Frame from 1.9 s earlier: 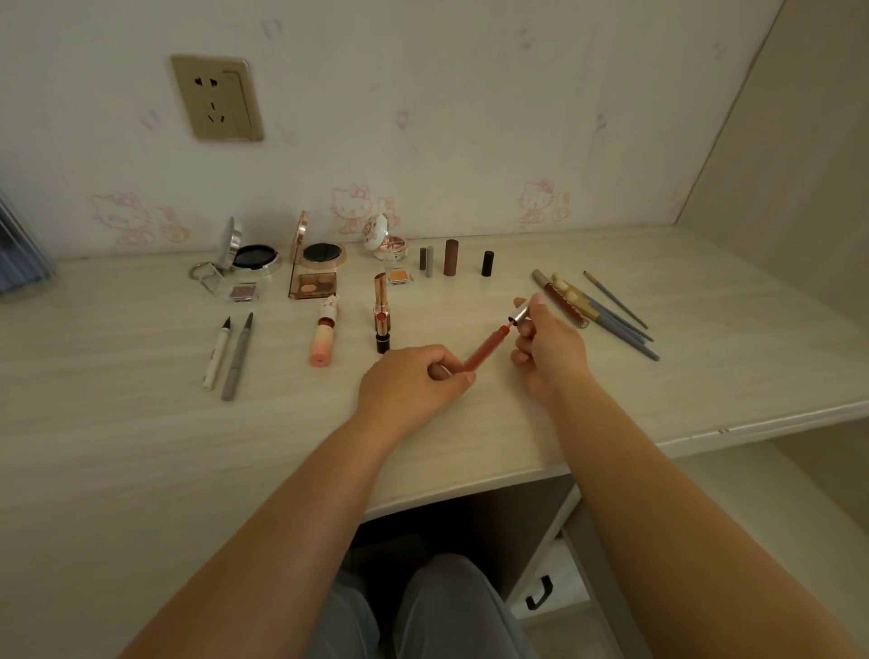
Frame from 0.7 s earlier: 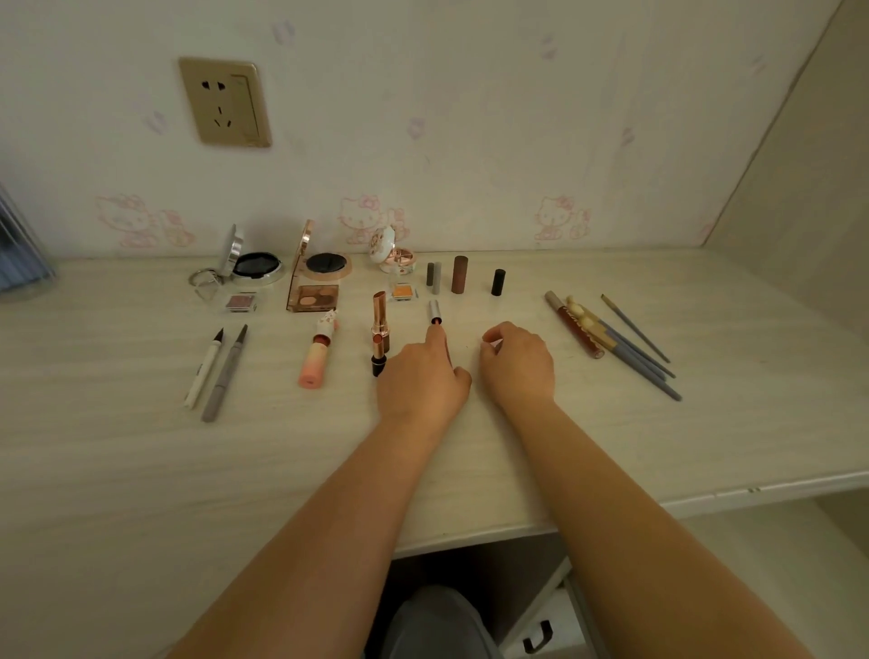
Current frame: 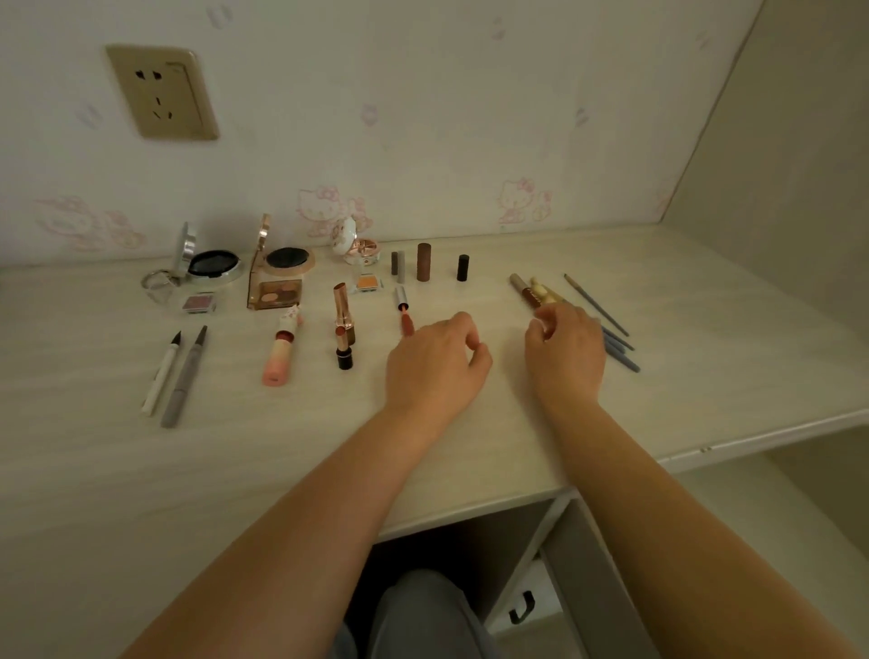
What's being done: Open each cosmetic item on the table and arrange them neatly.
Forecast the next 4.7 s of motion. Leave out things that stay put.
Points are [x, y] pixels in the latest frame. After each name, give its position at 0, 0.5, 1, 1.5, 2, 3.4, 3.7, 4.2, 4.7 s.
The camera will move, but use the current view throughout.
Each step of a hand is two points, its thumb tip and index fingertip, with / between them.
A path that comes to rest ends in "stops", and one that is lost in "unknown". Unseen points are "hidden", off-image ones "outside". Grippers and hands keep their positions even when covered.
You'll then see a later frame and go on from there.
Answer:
brown lip gloss tube with gold cap: [527, 295] [539, 302] [485, 305] [347, 287] [349, 388] [355, 377] [361, 373] stops
left hand: [478, 332]/[468, 333] [497, 345]/[492, 350] [480, 318]/[470, 317] [367, 300]/[383, 291] [362, 384]/[359, 362] [346, 377]/[331, 368] [336, 366]/[326, 375] [331, 364]/[322, 359] [340, 370]/[331, 364]
right hand: [537, 317]/[537, 309] [553, 322]/[577, 320] [523, 334]/[521, 335] [403, 344]/[387, 369] [400, 331]/[392, 367] [443, 327]/[421, 351] [449, 325]/[425, 347] stops

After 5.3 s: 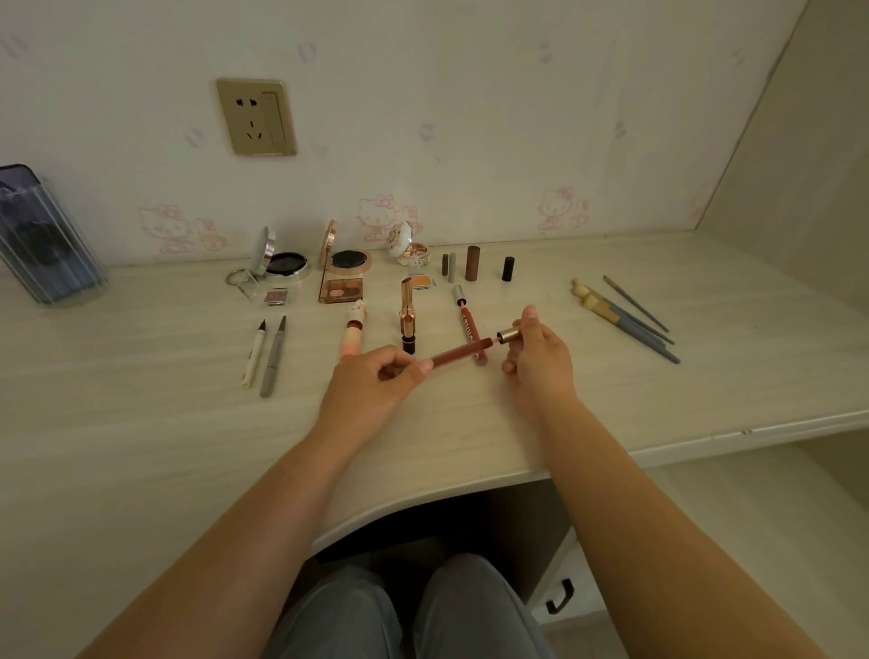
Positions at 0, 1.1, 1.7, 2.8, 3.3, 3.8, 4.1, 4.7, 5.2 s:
brown lip gloss tube with gold cap: [462, 352] [541, 346] [525, 327] [508, 302] [516, 304] stops
large gray-handled makeup brush: [629, 329] [629, 329] [629, 329] [629, 329] [629, 329] [607, 326] [579, 320] [571, 313] [545, 308]
left hand: [432, 358]/[429, 368] [548, 374]/[534, 385] [535, 360]/[513, 362] [523, 320]/[499, 325] [566, 310]/[555, 317] [587, 339]/[592, 316] [566, 328]/[574, 309] [603, 339]/[574, 318] [596, 334]/[560, 324]
right hand: [528, 305]/[506, 332] [555, 280]/[547, 306] [546, 304]/[535, 309] [542, 319]/[512, 314] [592, 317]/[580, 309] [625, 325]/[620, 325] [586, 316]/[586, 334] [630, 319]/[630, 318] [610, 322]/[604, 327]

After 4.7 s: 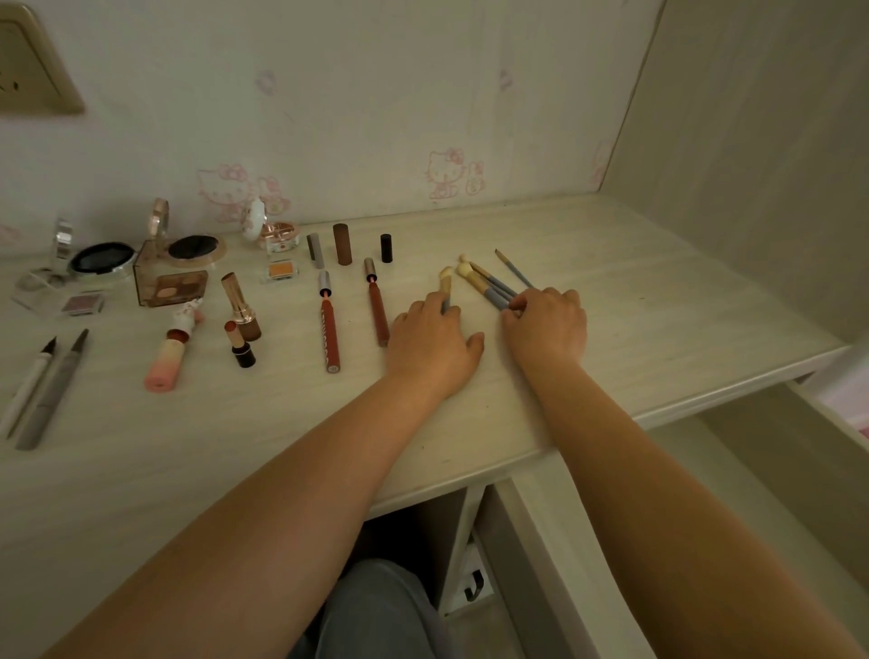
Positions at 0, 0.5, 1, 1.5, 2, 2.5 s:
large gray-handled makeup brush: [445, 299] [415, 295] [418, 295] [421, 295] [419, 284] [416, 282]
medium gray-handled makeup brush: [492, 295] [480, 304] [485, 308] [475, 286] [466, 266] [470, 263]
slim gray-handled brush with rounded tip: [500, 283] [500, 283] [506, 284] [508, 280] [520, 284] [522, 290]
left hand: [481, 326]/[455, 302] [474, 320]/[440, 310] [476, 291]/[470, 265] [532, 315]/[521, 288] [516, 318]/[504, 291] [514, 323]/[503, 295]
right hand: [513, 300]/[517, 297] [491, 305]/[489, 310] [535, 278]/[529, 281] [528, 288]/[538, 295] [537, 298]/[541, 305] [538, 287]/[542, 294]

